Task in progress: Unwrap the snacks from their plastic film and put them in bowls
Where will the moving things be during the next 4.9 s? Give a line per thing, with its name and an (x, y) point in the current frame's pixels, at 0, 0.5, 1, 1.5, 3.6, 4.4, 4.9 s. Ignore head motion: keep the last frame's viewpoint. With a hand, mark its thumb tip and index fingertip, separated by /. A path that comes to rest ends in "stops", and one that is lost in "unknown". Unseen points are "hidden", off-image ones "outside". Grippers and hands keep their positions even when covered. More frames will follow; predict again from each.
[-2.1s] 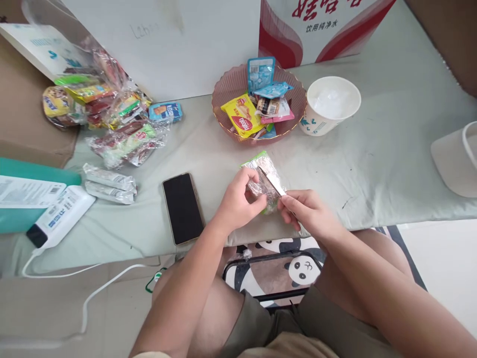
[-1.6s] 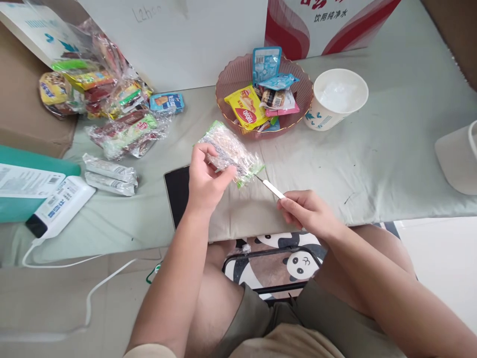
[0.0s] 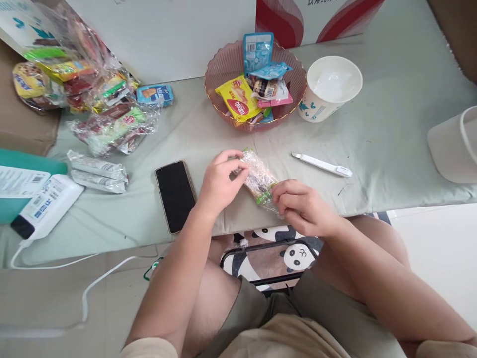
green-edged cracker packets: (258, 177) (257, 179) (264, 174) (251, 193) (275, 182) (260, 108) (263, 109)
clear plastic film: (258, 178) (259, 181) (262, 169) (235, 195) (177, 183) (211, 178) (235, 218)
left hand: (244, 170)/(247, 170) (238, 156)/(235, 161) (201, 148)/(193, 152) (186, 140)/(188, 148) (27, 115)/(10, 115) (110, 128)/(110, 132) (119, 197)/(151, 173)
right hand: (288, 208)/(284, 219) (295, 207)/(290, 219) (332, 184)/(324, 192) (278, 252)/(269, 262) (285, 181)/(269, 172) (270, 108)/(263, 91) (236, 188)/(219, 130)

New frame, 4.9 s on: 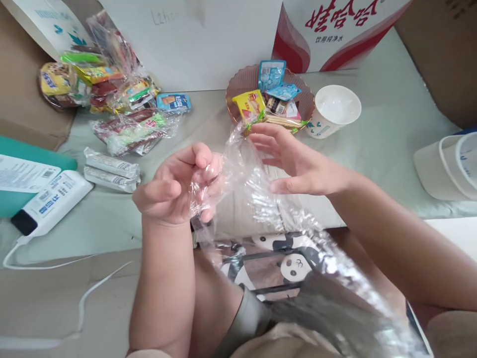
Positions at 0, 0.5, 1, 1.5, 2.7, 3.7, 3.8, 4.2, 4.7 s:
clear plastic film: (272, 214) (266, 192) (276, 179) (296, 184) (257, 174) (254, 181) (255, 176) (256, 164) (255, 162)
left hand: (189, 188)/(195, 172) (242, 170)/(202, 175) (221, 153)/(198, 148) (264, 174)/(256, 168) (233, 157)/(228, 166) (214, 171)/(216, 180) (208, 166)/(209, 175) (205, 141)/(202, 148) (204, 152)/(192, 132)
right hand: (264, 191)/(249, 140) (286, 180)/(275, 181) (325, 169)/(334, 167) (334, 189)/(335, 163) (316, 165)/(301, 157) (291, 178)/(284, 165) (299, 169)/(296, 163) (305, 173)/(308, 144) (321, 162)/(308, 143)

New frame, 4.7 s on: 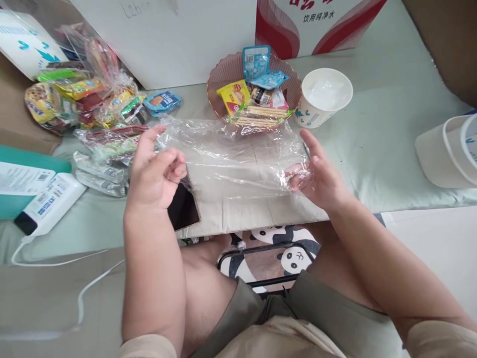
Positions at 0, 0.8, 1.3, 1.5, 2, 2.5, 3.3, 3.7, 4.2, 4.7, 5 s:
clear plastic film: (235, 157) (256, 167) (246, 201) (254, 223) (268, 166) (276, 153) (279, 180) (270, 182) (267, 181) (284, 170) (322, 137)
left hand: (178, 149)/(166, 130) (192, 165)/(189, 157) (219, 154)/(211, 156) (248, 176)/(243, 175) (261, 169)/(256, 157) (258, 184)/(264, 157) (268, 180)/(254, 156) (259, 182)/(253, 175) (253, 179)/(253, 177) (281, 181)/(280, 172) (265, 171)/(266, 154)
right hand: (303, 154)/(294, 134) (319, 162)/(320, 165) (305, 184)/(298, 164) (266, 218)/(254, 192) (274, 170)/(278, 177) (290, 190)/(304, 141) (284, 179)/(290, 185) (281, 176)/(280, 174) (277, 182)/(282, 177) (279, 180)/(282, 173) (319, 139)/(322, 124)

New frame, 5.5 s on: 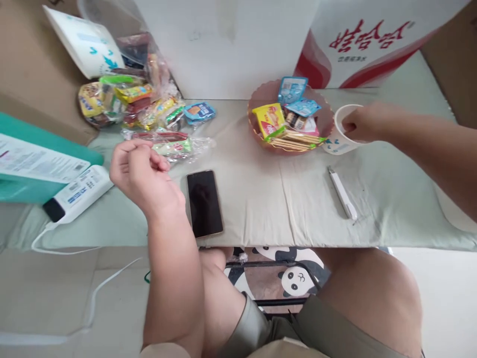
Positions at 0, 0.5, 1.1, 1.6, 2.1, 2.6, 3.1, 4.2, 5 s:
white utility knife: (343, 193) (343, 193) (343, 193) (343, 193) (343, 193) (343, 193) (340, 183) (306, 202) (299, 208)
clear plastic film: (348, 125) (358, 127) stops
bunch of red and green snack bars: (168, 146) (168, 146) (169, 145) (263, 183) (282, 198) (291, 202) (282, 192) (281, 184) (255, 166)
clear plastic film: (171, 147) (171, 147) (168, 146) (263, 183) (283, 198) (291, 200) (284, 192) (282, 183) (256, 166)
left hand: (150, 155)/(145, 151) (87, 168)/(78, 171) (87, 172)/(75, 176) (260, 177)/(253, 155) (275, 177)/(267, 167) (293, 214)/(295, 185) (282, 201)/(283, 177) (284, 196)/(277, 180) (260, 175)/(237, 156)
right hand: (343, 135)/(348, 135) (241, 107)/(252, 92) (197, 161)/(188, 146) (267, 217)/(269, 188) (282, 240)/(281, 205) (285, 208)/(292, 213) (331, 181)/(334, 175) (286, 186)/(293, 203) (290, 210)/(299, 221)

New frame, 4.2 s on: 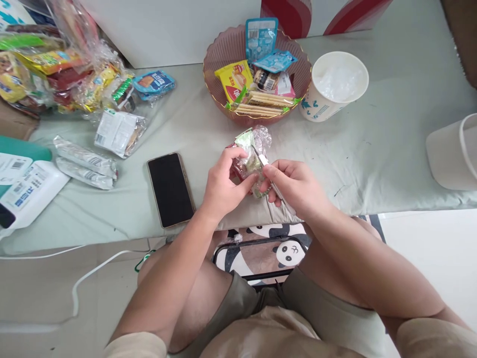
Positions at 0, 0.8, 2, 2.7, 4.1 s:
white utility knife: (274, 179) (270, 187) (336, 154) stops
bunch of red and green snack bars: (251, 162) (215, 143) (243, 167) (258, 164) (265, 182)
clear plastic film: (252, 160) (214, 143) (242, 167) (258, 164) (234, 177)
left hand: (256, 175)/(246, 158) (220, 152)/(195, 133) (240, 155)/(226, 140) (249, 149)/(240, 173) (233, 171)/(224, 127)
right hand: (251, 163)/(263, 181) (261, 190)/(274, 200) (267, 213)/(262, 211) (263, 201)/(252, 203) (258, 192)/(256, 180)

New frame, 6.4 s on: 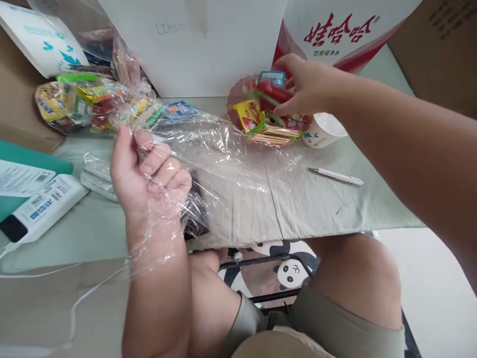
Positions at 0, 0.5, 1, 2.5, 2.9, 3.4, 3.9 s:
clear plastic film: (198, 164) (207, 194) (257, 207) (270, 180) (276, 173) (280, 177) (270, 197)
left hand: (105, 114)/(143, 148) (199, 128)/(207, 165) (237, 201)/(228, 190) (238, 156)/(221, 150) (241, 168)/(226, 140) (248, 152)/(223, 161) (254, 153)/(240, 163)
right hand: (277, 96)/(276, 69) (273, 190)/(269, 142) (309, 170)/(306, 185) (328, 154)/(309, 172) (328, 181)/(331, 152) (321, 190)/(328, 194) (307, 184)/(308, 159)

